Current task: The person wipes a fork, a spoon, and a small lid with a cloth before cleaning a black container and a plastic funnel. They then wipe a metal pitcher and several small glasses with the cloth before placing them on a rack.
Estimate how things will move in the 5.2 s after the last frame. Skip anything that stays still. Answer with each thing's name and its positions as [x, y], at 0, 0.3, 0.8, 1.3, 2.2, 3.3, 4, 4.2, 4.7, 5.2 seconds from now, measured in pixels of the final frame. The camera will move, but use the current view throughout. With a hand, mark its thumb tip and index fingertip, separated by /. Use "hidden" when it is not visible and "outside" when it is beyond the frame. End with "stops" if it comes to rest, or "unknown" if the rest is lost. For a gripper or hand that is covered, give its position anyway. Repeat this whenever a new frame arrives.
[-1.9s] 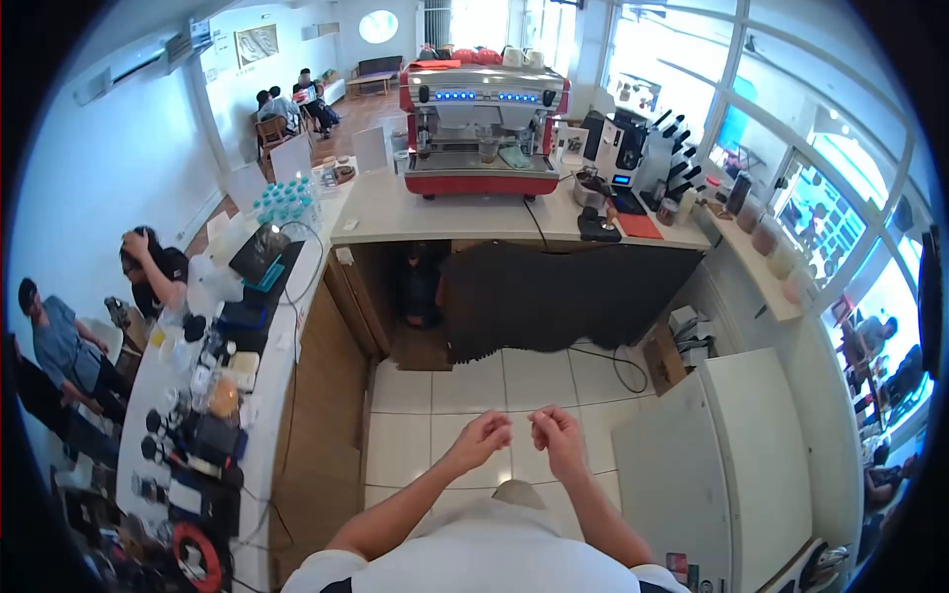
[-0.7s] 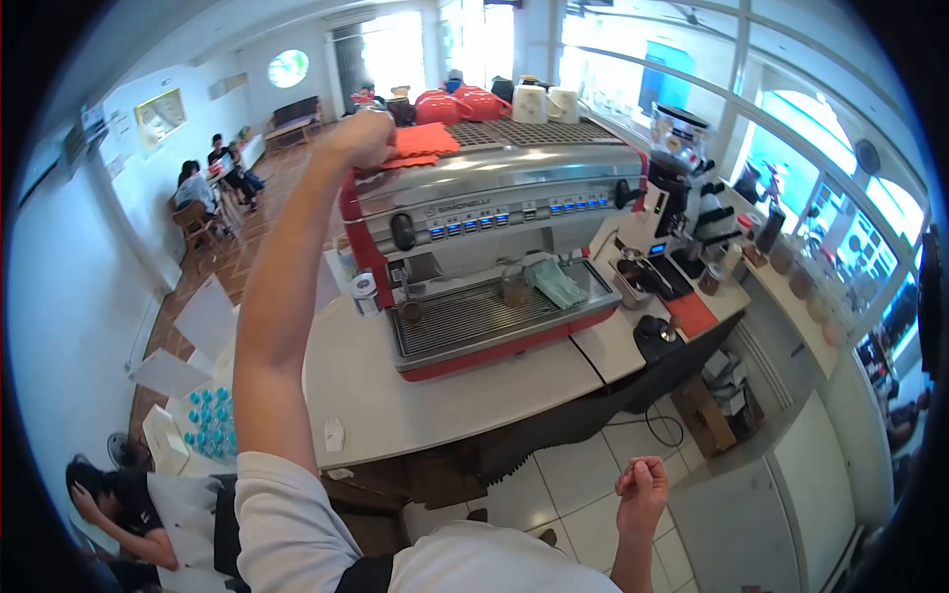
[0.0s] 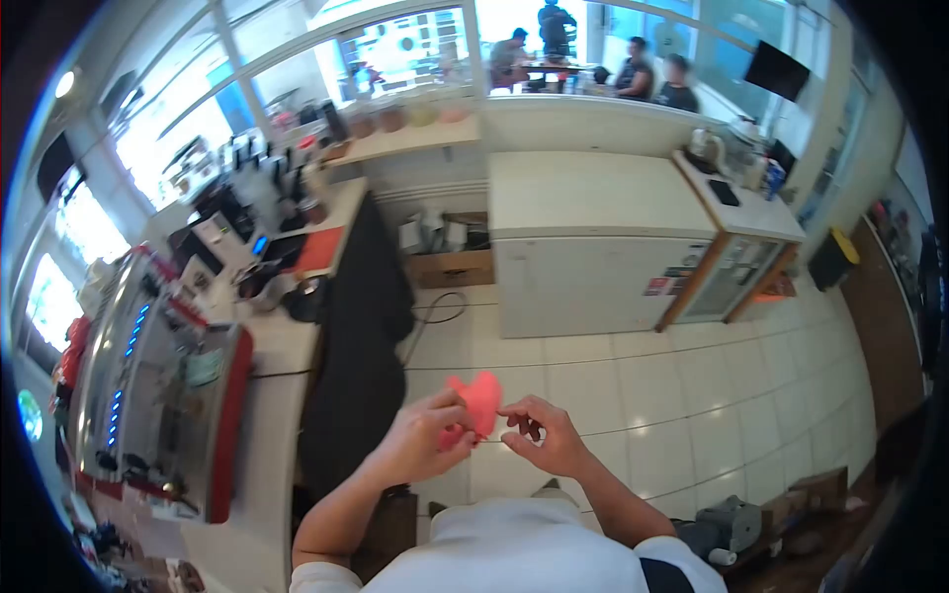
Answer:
red cloth: [474, 408] [682, 414] [786, 369] [842, 332] [893, 289] [913, 267] [913, 277] [914, 274] [910, 261] [901, 263]
left hand: [473, 437]/[470, 429] [687, 406]/[689, 398] [785, 346]/[783, 342] [859, 323]/[857, 323] [897, 280]/[897, 281] [913, 262]/[913, 262] [912, 276]/[912, 274] [913, 270]/[914, 269] [910, 255]/[910, 254] [901, 252]/[900, 248]
right hand: [509, 434]/[507, 414] [691, 412]/[698, 395] [801, 352]/[801, 355] [857, 330]/[859, 334] [896, 290]/[896, 292] [917, 267]/[918, 264] [917, 275]/[917, 278] [916, 273]/[916, 274] [912, 264]/[911, 263] [904, 265]/[905, 264]

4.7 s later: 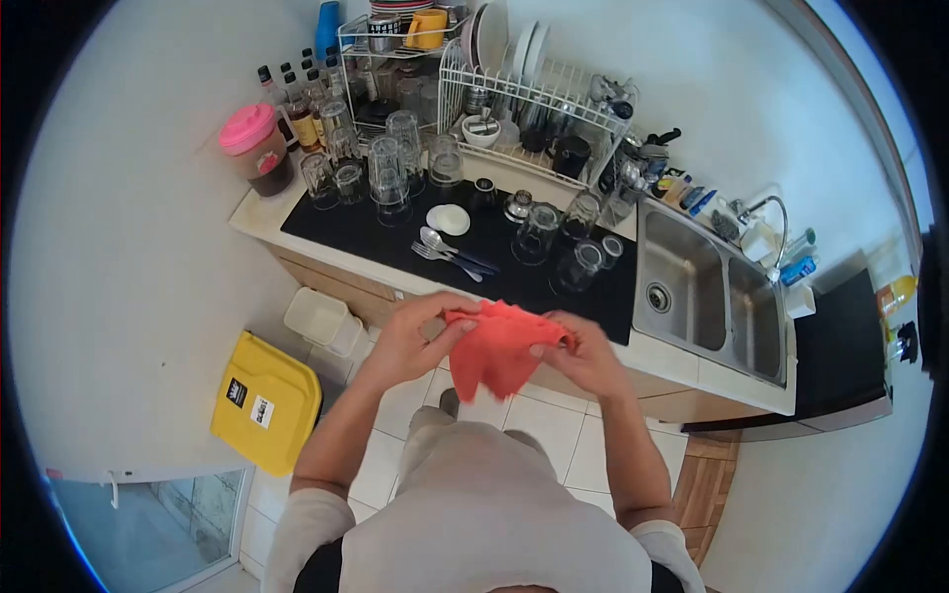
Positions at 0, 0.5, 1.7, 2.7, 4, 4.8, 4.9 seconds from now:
red cloth: [500, 342] [462, 250] [449, 264] [468, 216] [482, 194] [532, 191] [482, 196]
fork with dark blue handle: hidden hidden [425, 244] [467, 211] [461, 260] [459, 214] [457, 254]
left hand: [471, 327]/[476, 305] [421, 230]/[405, 207] [423, 307]/[420, 301] [460, 266]/[453, 269] [456, 280]/[455, 278] [435, 267]/[438, 268] [449, 275]/[451, 275]
right hand: [533, 352]/[531, 336] [488, 250]/[495, 235] [453, 264]/[459, 248] [486, 197]/[469, 192] [497, 180]/[490, 179] [548, 186]/[537, 176] [484, 199]/[487, 182]

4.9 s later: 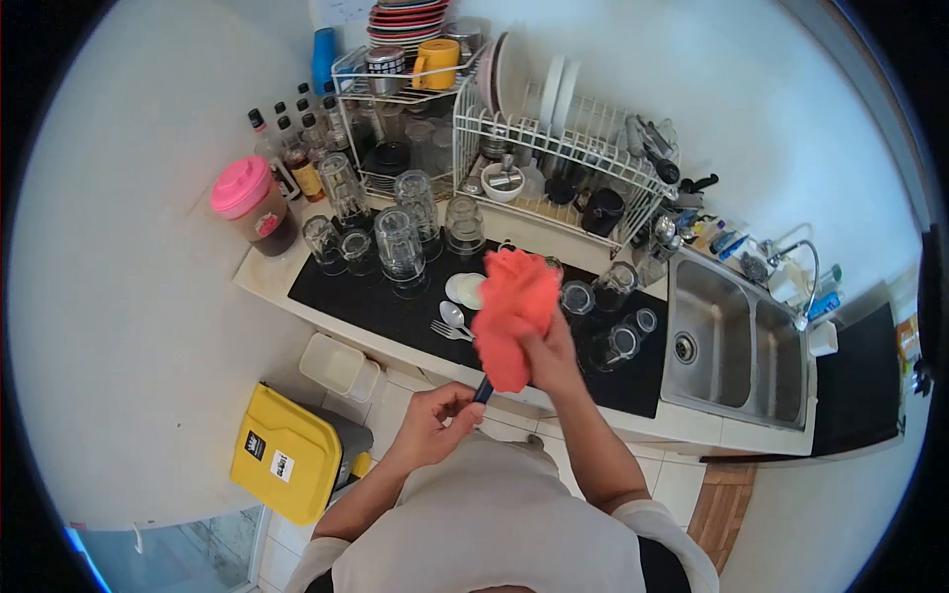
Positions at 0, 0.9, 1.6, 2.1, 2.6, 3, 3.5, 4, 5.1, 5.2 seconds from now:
red cloth: [513, 311] [490, 326] [496, 317] [582, 305] [487, 348] [469, 358] [459, 375] [462, 375] [485, 341] [455, 360]
fork with dark blue handle: [486, 384] [465, 390] [469, 385] [471, 344] [502, 329] [471, 318] [454, 323] [446, 330] [442, 350] [462, 353]
left hand: [477, 408]/[479, 405] [462, 404]/[462, 405] [458, 420]/[459, 420] [453, 410]/[454, 412] [487, 400]/[495, 387] [460, 390]/[459, 378] [434, 358]/[445, 346] [440, 364]/[444, 347] [438, 374]/[440, 364] [456, 380]/[457, 363]
right hand: [516, 320]/[519, 289] [504, 323]/[509, 296] [513, 308]/[504, 289] [618, 289]/[594, 266] [507, 328]/[486, 328] [477, 348]/[464, 347] [460, 366]/[455, 367] [466, 364]/[456, 363] [488, 351]/[474, 338] [455, 357]/[451, 343]

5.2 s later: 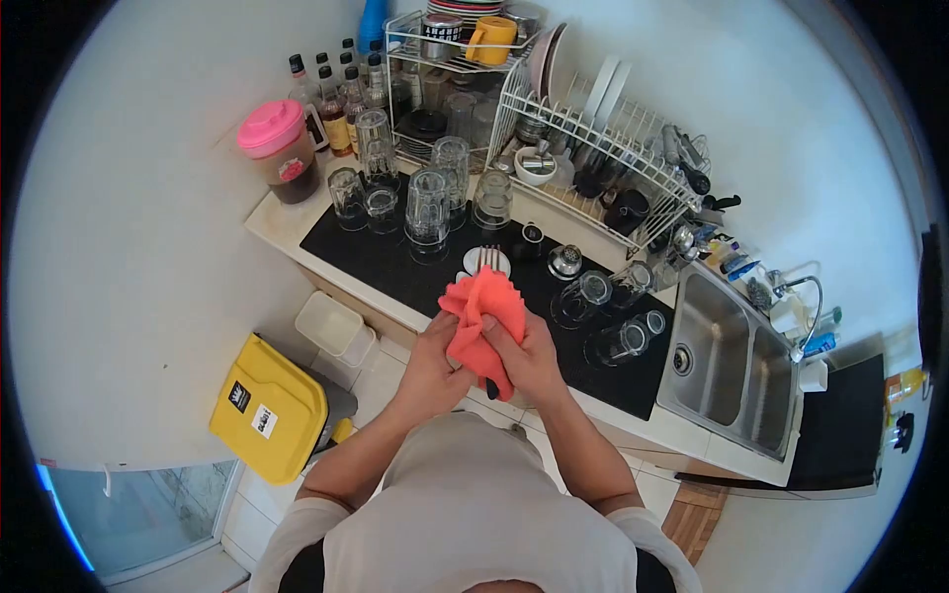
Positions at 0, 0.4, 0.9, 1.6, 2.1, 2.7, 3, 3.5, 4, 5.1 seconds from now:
red cloth: [482, 323] [500, 301] [500, 296] [528, 294] [479, 307] [460, 328] [457, 332] [499, 332] [525, 340] [586, 339]
fork with dark blue handle: [491, 317] [499, 298] [499, 309] [500, 323] [502, 281] [438, 303] [433, 313] [369, 269] [362, 261] [369, 252]
left hand: [481, 343]/[484, 327] [485, 362]/[486, 349] [482, 372]/[481, 360] [480, 366]/[479, 360] [471, 355]/[471, 333] [437, 321]/[444, 316] [438, 324]/[445, 323] [374, 274]/[377, 277] [366, 259]/[365, 264] [437, 285]/[434, 296]
right hand: [485, 319]/[480, 306] [518, 287]/[491, 288] [511, 287]/[502, 278] [552, 288]/[538, 273] [493, 307]/[477, 312] [458, 319]/[459, 331] [453, 328]/[457, 336] [508, 315]/[501, 326] [535, 324]/[527, 334] [610, 359]/[601, 323]

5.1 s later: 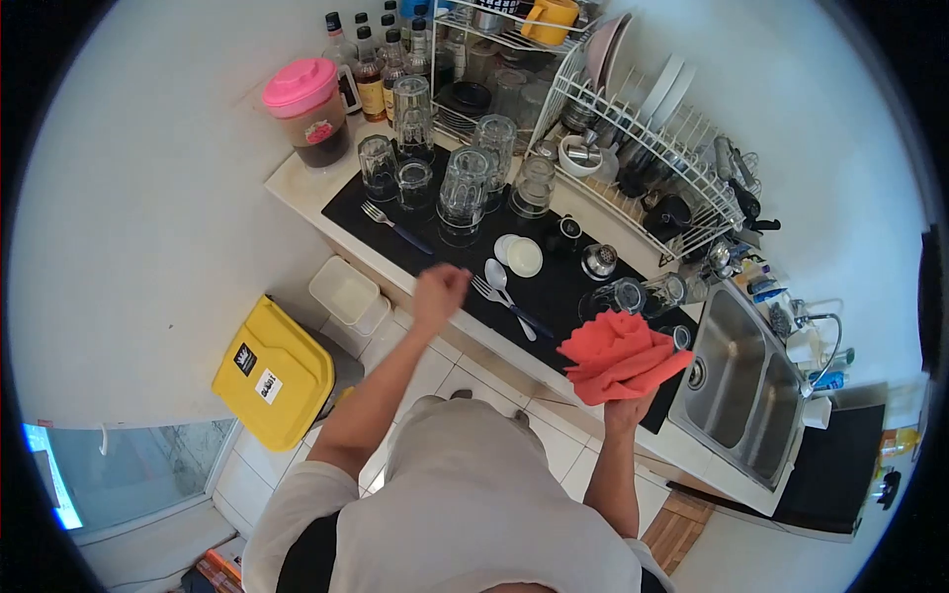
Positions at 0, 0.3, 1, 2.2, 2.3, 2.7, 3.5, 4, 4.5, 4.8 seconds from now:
red cloth: [620, 357] [624, 360] [607, 354] [628, 297] [659, 296] [587, 317] [645, 302] [563, 336] [594, 332] [576, 336]
fork with dark blue handle: [510, 305] [510, 306] [492, 310] [556, 366] [556, 361] [559, 361] [553, 369] [560, 343] [572, 348] [582, 318]
left hand: [466, 272]/[461, 282] [519, 306]/[511, 331] [497, 315]/[490, 321] [542, 378]/[540, 375] [542, 374]/[538, 371] [551, 372]/[547, 369] [538, 382]/[537, 377] [547, 356]/[551, 341] [538, 384]/[541, 375] [537, 375]/[541, 364]
right hand: [643, 385]/[636, 340] [653, 388]/[643, 345] [631, 368]/[611, 353] [641, 288]/[636, 279] [683, 288]/[669, 271] [594, 311]/[590, 295] [657, 287]/[653, 271] [577, 331]/[557, 320] [618, 317]/[590, 306] [584, 329]/[565, 322]

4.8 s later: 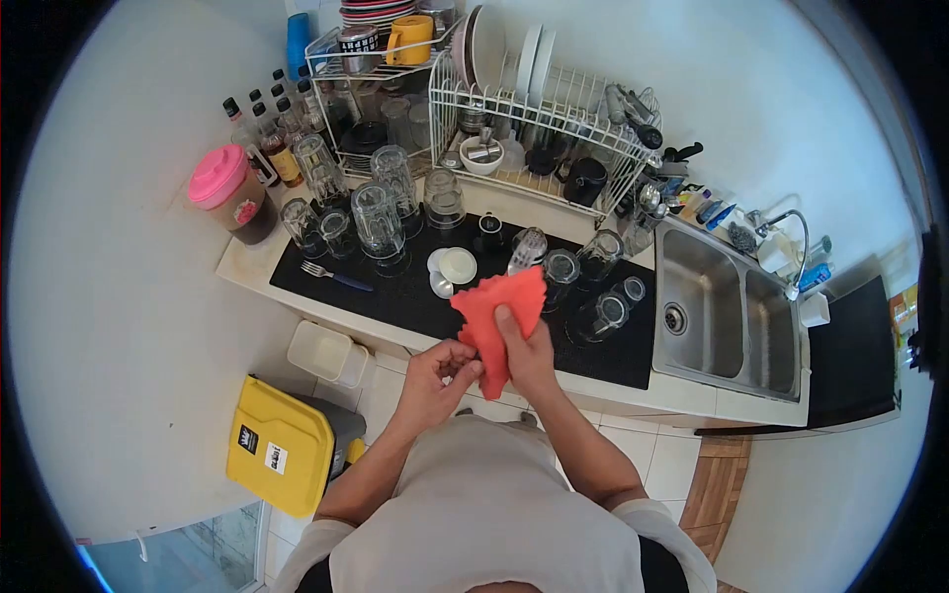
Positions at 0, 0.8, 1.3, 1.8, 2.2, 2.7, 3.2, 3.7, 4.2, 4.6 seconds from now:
red cloth: [498, 319] [473, 327] [461, 352] [471, 356] [474, 360] [470, 360] [478, 360] [480, 362] [539, 341] [538, 349]
fork with dark blue handle: [501, 301] [491, 261] [422, 306] [326, 296] [324, 289] stops
left hand: [476, 367]/[478, 356] [460, 355]/[450, 347] [426, 335]/[429, 326] [339, 299]/[343, 305] [332, 287]/[334, 294] [337, 289]/[336, 297] [336, 288]/[337, 296] [336, 288]/[336, 297] [416, 304]/[417, 318] [466, 309]/[448, 320]
right hand: [500, 310]/[487, 309] [480, 326]/[466, 313] [457, 345]/[446, 346] [468, 349]/[464, 353] [471, 352]/[470, 353] [469, 351]/[468, 352] [477, 354]/[474, 352] [479, 352]/[475, 353] [543, 325]/[534, 317] [544, 334]/[538, 326]

